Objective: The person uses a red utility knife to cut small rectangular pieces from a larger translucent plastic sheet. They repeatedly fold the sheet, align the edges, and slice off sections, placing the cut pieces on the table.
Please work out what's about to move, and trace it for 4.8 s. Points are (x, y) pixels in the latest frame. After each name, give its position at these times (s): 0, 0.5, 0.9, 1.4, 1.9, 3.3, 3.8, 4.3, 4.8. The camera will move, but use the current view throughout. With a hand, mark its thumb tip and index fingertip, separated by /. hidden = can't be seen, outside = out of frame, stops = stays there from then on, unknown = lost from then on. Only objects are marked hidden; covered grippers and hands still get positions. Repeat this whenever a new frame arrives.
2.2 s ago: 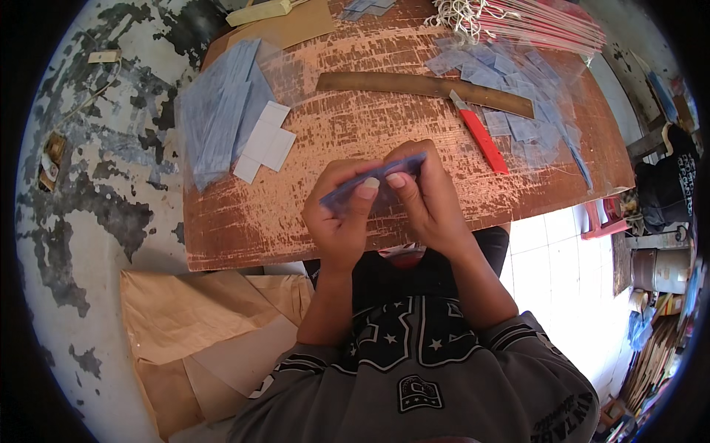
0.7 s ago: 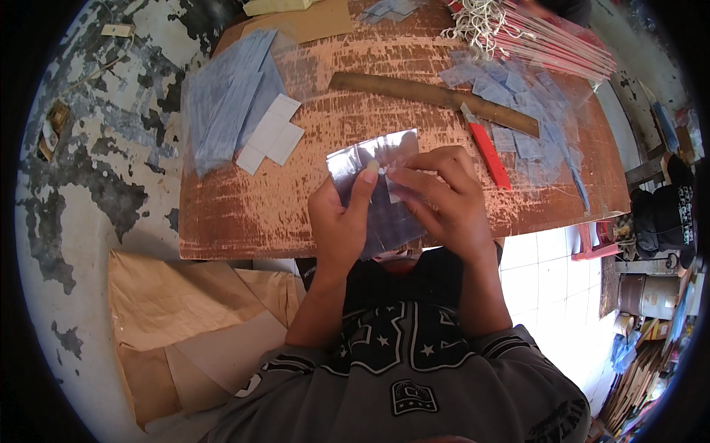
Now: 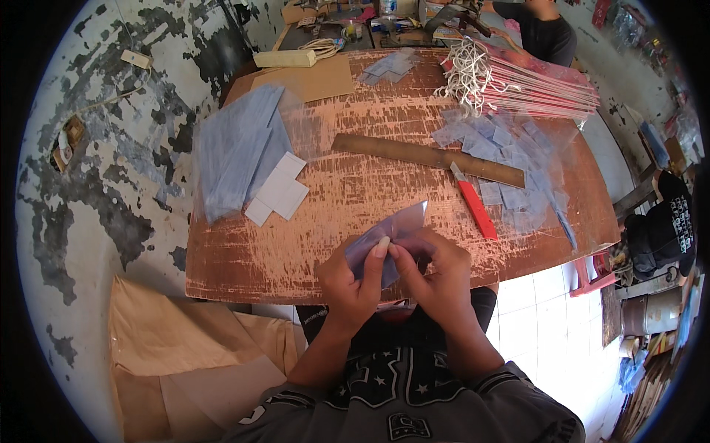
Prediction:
translucent plastic sheet stack: (383, 246) (372, 251) (372, 252) (384, 251) (395, 260) (390, 267) stops
small translucent plastic piece: (410, 219) (455, 236) hidden hidden hidden hidden hidden hidden hidden
left hand: (380, 245)/(380, 238) (360, 253)/(364, 241) (353, 237)/(352, 224) (368, 230)/(375, 228) (383, 241)/(387, 232) (362, 238)/(373, 228) (368, 238)/(376, 232) (367, 236)/(376, 228) (372, 239)/(374, 226)
right hand: (395, 253)/(399, 245) (428, 245)/(421, 260) (511, 180)/(485, 173) (402, 239)/(407, 237) (412, 237)/(411, 232) (411, 239)/(408, 232) (414, 239)/(406, 233) (410, 239)/(408, 237) (407, 245)/(411, 242)

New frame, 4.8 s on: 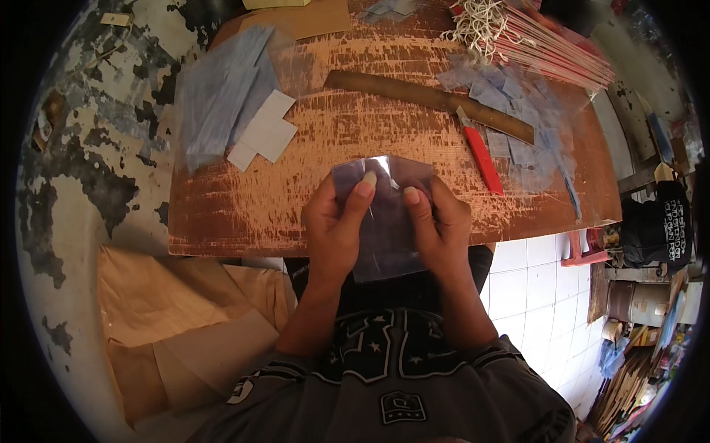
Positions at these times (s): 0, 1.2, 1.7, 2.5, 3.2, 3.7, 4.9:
translucent plastic sheet stack: (387, 217) (392, 229) (399, 228) (402, 238) (405, 290) (391, 292) (385, 174)
left hand: (368, 183)/(370, 169) (376, 187)/(381, 176) (384, 190)/(388, 180) (395, 206)/(397, 194) (416, 272)/(419, 250) (409, 277)/(402, 252) (336, 145)/(344, 116)
right hand: (407, 192)/(411, 190) (420, 205)/(412, 202) (425, 199)/(421, 181) (415, 210)/(415, 206) (418, 268)/(426, 251) (432, 266)/(426, 257) (444, 182)/(434, 195)

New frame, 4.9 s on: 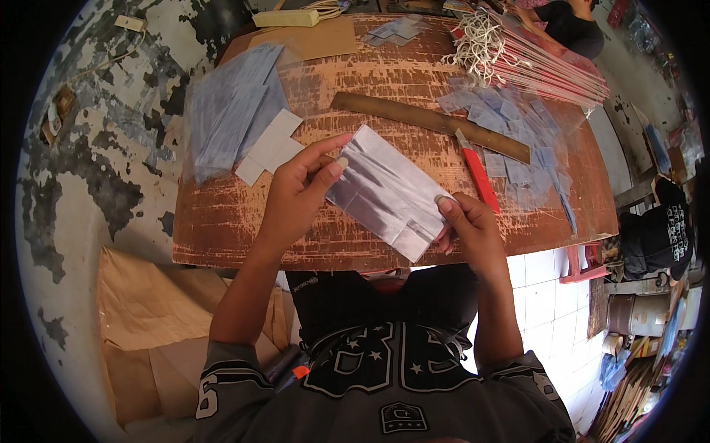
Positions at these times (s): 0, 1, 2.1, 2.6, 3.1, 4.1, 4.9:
translucent plastic sheet stack: (387, 193) (366, 193) (370, 185) (370, 171) (378, 178) (369, 183) (364, 184)
left hand: (342, 164)/(350, 137) (353, 127)/(339, 150) (358, 126)/(348, 141) (348, 114)/(338, 139) (340, 140)/(343, 151) (321, 157)/(326, 152) (311, 182)/(308, 179)
right hand: (443, 201)/(433, 214) (411, 195)/(405, 213) (443, 188)/(455, 170) (414, 171)/(419, 169) (435, 159)/(436, 157) (425, 162)/(429, 157) (417, 176)/(415, 173)

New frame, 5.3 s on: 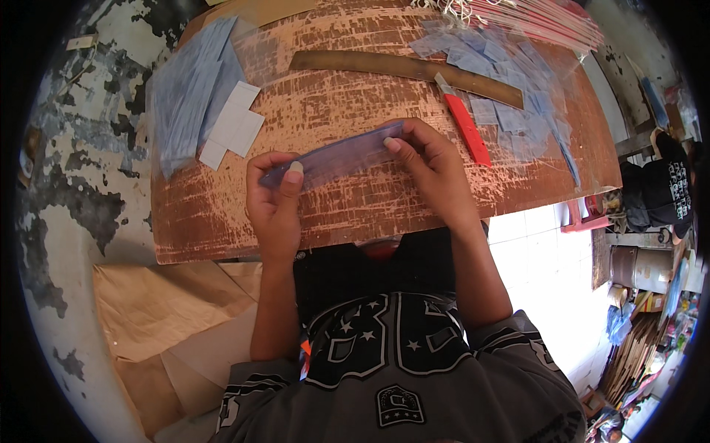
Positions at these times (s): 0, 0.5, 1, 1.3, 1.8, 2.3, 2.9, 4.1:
translucent plastic sheet stack: (336, 158) (340, 157) (341, 165) (342, 168) (352, 172) (356, 177) (356, 178) (351, 206)
left hand: (295, 167)/(283, 156) (296, 166)/(289, 161) (284, 180)/(283, 176) (282, 191)/(284, 177) (293, 198)/(292, 187) (299, 202)/(296, 192) (300, 202)/(299, 195) (345, 160)/(334, 171)
right hand: (390, 143)/(386, 139) (393, 140)/(389, 132) (396, 135)/(389, 139) (400, 137)/(393, 142) (406, 135)/(395, 138) (409, 139)/(397, 143) (411, 138)/(397, 143) (366, 150)/(365, 156)

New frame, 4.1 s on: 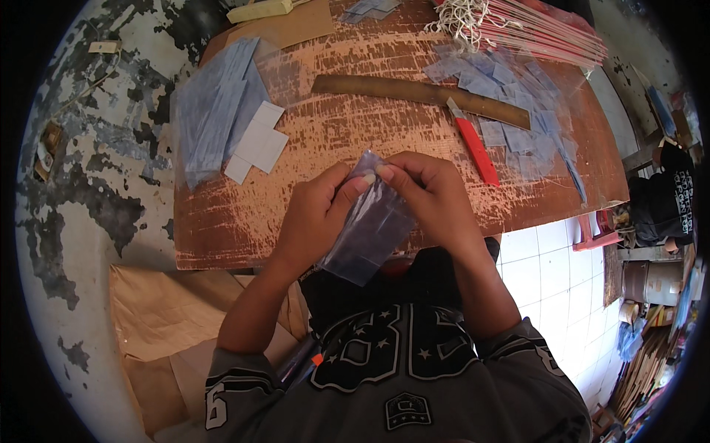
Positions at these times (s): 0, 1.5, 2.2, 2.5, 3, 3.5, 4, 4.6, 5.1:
translucent plastic sheet stack: (369, 221) (373, 197) (382, 187) (381, 184) (380, 187) (380, 203) (372, 200) (348, 178) (356, 179)
left hand: (365, 179)/(355, 189) (366, 152)/(363, 166) (355, 146)/(356, 166) (353, 144)/(351, 168) (355, 149)/(356, 167) (368, 166)/(359, 181) (359, 159)/(364, 176) (365, 147)/(353, 153) (383, 158)/(368, 158)
right hand: (384, 171)/(383, 176) (412, 176)/(407, 173) (404, 177)/(399, 171) (403, 176)/(418, 164) (404, 179)/(412, 167) (399, 197)/(397, 203) (394, 190)/(391, 193) (443, 162)/(451, 161) (487, 156)/(483, 142)

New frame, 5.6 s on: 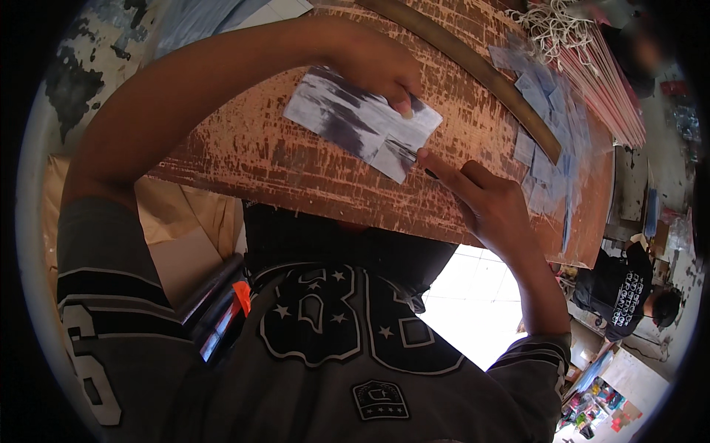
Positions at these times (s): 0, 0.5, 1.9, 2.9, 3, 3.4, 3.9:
red utility knife: (440, 177) (436, 170) (469, 186) (443, 168) (442, 173) (443, 173) (469, 185)
right hand: (456, 191)/(425, 155) (457, 185)/(426, 150) (490, 202)/(451, 162) (468, 185)/(424, 148) (466, 184)/(423, 148) (471, 190)/(430, 153) (489, 201)/(452, 162)

